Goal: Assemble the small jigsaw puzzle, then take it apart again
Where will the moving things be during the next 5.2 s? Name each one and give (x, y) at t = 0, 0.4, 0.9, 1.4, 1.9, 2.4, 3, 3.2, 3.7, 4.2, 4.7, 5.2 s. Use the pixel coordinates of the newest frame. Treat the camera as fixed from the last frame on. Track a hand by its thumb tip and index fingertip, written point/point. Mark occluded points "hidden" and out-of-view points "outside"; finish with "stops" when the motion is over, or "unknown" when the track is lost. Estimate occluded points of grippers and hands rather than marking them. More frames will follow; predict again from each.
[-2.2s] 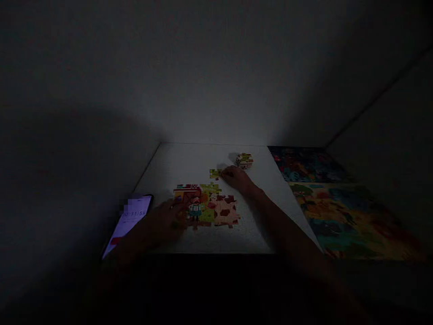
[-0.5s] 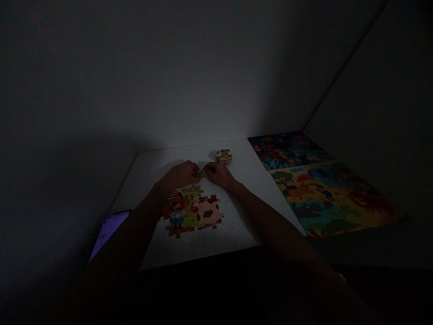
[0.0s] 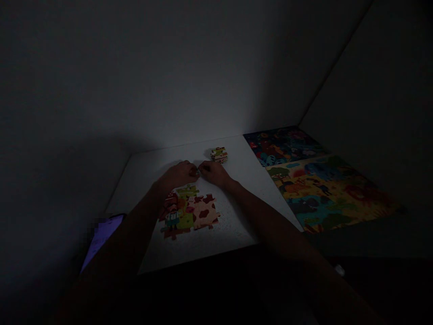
green patterned jigsaw piece: (189, 191) (189, 191) (189, 191) (189, 191) (189, 191) (187, 190) (187, 183) (190, 175) (189, 169) (189, 171) stops
left hand: (196, 177)/(194, 177) (193, 177)/(192, 170) (174, 209)/(173, 198) (185, 232)/(178, 206) stops
right hand: (201, 170)/(197, 172) (201, 171)/(198, 173) (193, 187)/(194, 186) (192, 200)/(189, 189) (193, 200)/(186, 186) (189, 193)/(186, 185) (187, 185)/(190, 178) (191, 176)/(194, 169) (186, 168)/(192, 164) (188, 170)/(191, 167) (190, 171)/(191, 168) (192, 172)/(192, 170)

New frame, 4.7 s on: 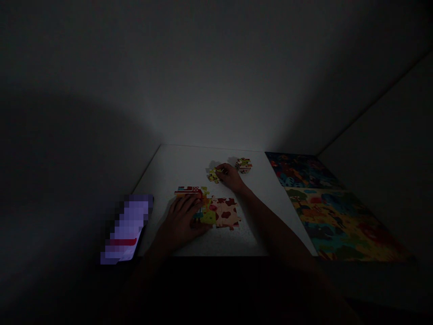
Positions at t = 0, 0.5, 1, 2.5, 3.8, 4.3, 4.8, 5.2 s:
jigsaw piece with blue overalls: hidden hidden hidden (193, 217) (198, 202) (207, 174) (214, 173) (217, 175)
left hand: (208, 226)/(204, 203) (208, 227)/(204, 203) (208, 227)/(204, 203) (196, 228)/(200, 214) (199, 200)/(199, 194) (216, 172)/(215, 172) (215, 175)/(219, 173) (216, 179)/(218, 176)
right hand: (216, 173)/(216, 170) (217, 174)/(217, 172) (216, 175)/(215, 174) (208, 190)/(207, 188) (220, 182)/(220, 184) (229, 171)/(228, 174) stops

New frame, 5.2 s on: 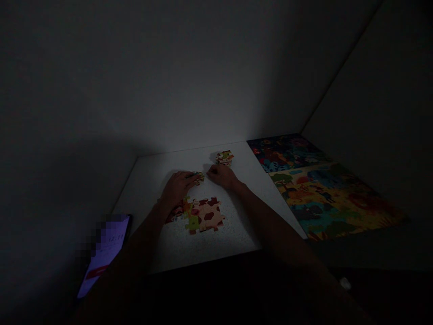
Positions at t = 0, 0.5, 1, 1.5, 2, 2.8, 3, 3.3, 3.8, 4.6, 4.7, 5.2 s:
pink jigsaw piece with brown cow spots: (211, 219) (211, 219) (211, 219) (211, 219) (211, 219) (210, 219) (210, 219) (210, 219) (210, 198) (195, 173) stops
left hand: (196, 181)/(199, 177) (198, 184)/(200, 179) (190, 210)/(192, 199) (201, 232)/(198, 210) stops
right hand: (208, 173)/(208, 174) (207, 179)/(208, 180) (212, 204)/(211, 195) (219, 219)/(225, 207) (220, 214)/(223, 206) (215, 217)/(217, 208) (215, 217)/(216, 209) (214, 217)/(214, 209) (211, 195)/(213, 188) (195, 170)/(200, 166) (195, 171)/(199, 167) (197, 175)/(198, 170)

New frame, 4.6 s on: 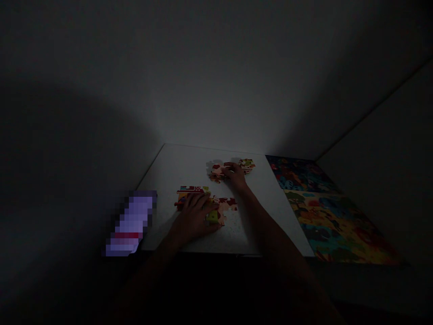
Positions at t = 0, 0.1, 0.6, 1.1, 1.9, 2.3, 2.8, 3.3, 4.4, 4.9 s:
red and white striped jigsaw piece: (191, 190) (191, 190) (191, 190) (191, 190) (191, 190) (190, 190) (190, 190) (190, 189) (198, 174) (220, 168)
left hand: (218, 226)/(218, 206) (218, 225)/(218, 206) (218, 226)/(217, 206) (219, 226)/(217, 205) (186, 197)/(188, 186) (184, 197)/(184, 188) (183, 197)/(184, 188) (184, 194)/(187, 188) (202, 174)/(200, 167) (221, 167)/(219, 165)
right hand: (221, 168)/(224, 166) (221, 169)/(223, 166) (220, 172)/(221, 169) (220, 174)/(220, 170) (224, 170)/(222, 170) (215, 186)/(213, 186) (214, 193)/(215, 196) (211, 194)/(206, 191) (203, 197)/(201, 195) (201, 196)/(202, 196)

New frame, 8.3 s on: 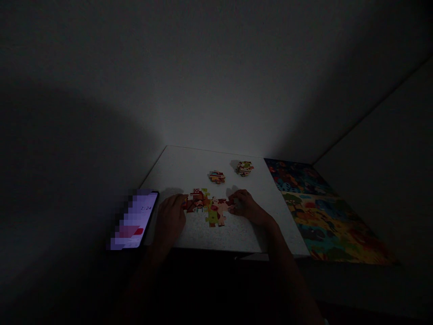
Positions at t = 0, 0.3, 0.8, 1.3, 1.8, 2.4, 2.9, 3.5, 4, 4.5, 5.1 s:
pink jigsaw piece with dark red patches: (226, 205) (225, 206) (225, 205) (227, 203) (228, 196) (218, 173) stops
left hand: (179, 206)/(188, 196) (188, 202)/(186, 195) (191, 204)/(187, 196) (191, 205)/(187, 197) (192, 204)/(188, 198) (191, 204)/(188, 197) (192, 204)/(187, 197) (190, 204)/(186, 196) (187, 208)/(186, 196) stops
right hand: (229, 210)/(228, 203) (229, 210)/(230, 204) (229, 210)/(232, 202) (229, 204)/(233, 200) (231, 196)/(234, 192) (223, 169)/(224, 168) (221, 169)/(222, 168) (218, 172)/(218, 170) (217, 172)/(217, 171) (218, 173)/(217, 172) (212, 180)/(210, 180)

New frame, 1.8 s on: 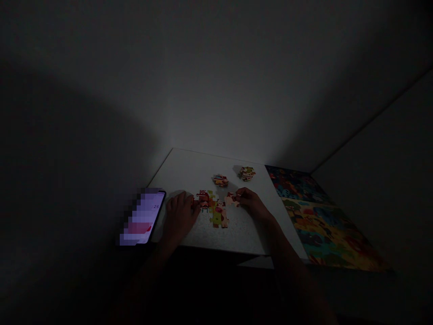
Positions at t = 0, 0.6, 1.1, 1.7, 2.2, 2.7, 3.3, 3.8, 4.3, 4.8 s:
pink jigsaw piece with dark red patches: (232, 199) (223, 177) stops
right hand: (235, 198)/(238, 195) (228, 173)/(228, 172) (226, 173)/(226, 172) (222, 176)/(222, 174) (221, 176)/(221, 175) (222, 176)/(221, 176) (217, 183)/(215, 183) (207, 201)/(206, 198) (208, 202)/(208, 201) (207, 202)/(208, 202)

